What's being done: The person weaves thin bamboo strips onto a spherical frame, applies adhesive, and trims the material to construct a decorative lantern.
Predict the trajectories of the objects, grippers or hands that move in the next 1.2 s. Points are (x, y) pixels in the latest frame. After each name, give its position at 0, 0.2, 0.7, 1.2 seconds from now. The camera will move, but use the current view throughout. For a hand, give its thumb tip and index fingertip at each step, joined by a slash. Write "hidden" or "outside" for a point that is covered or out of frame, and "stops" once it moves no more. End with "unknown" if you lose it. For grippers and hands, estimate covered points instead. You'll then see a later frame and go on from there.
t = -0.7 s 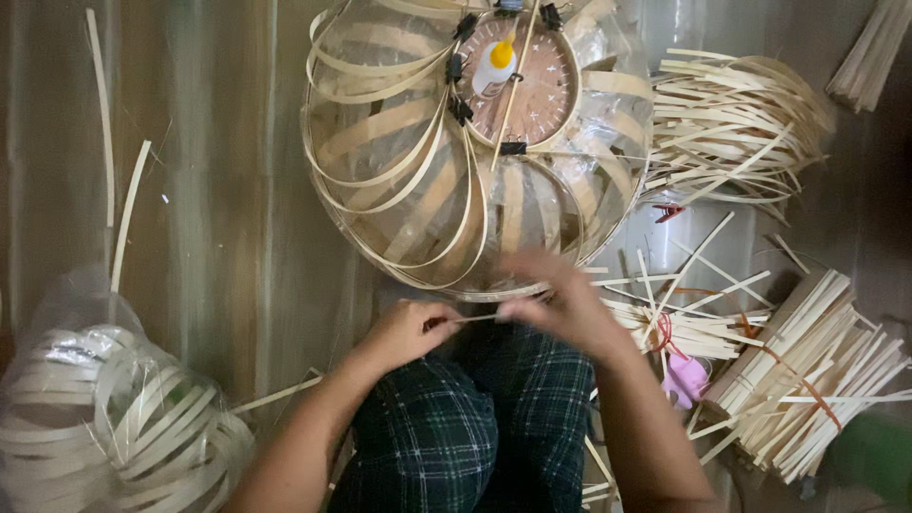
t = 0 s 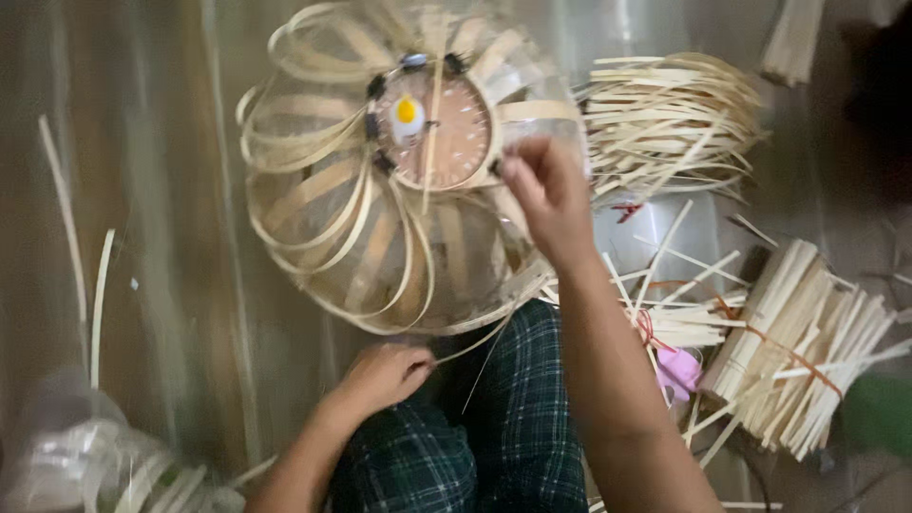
thin bamboo strip: (472, 346) (479, 351) (552, 312) (469, 289)
black binder clip: (497, 168) (510, 239) hidden hidden
left hand: (428, 371)/(429, 365) (429, 378)/(431, 373) (459, 380)/(469, 324) (439, 305)/(446, 310)
right hand: (498, 174)/(502, 158) (493, 230)/(501, 214) (618, 266)/(623, 268) (562, 313)/(565, 302)

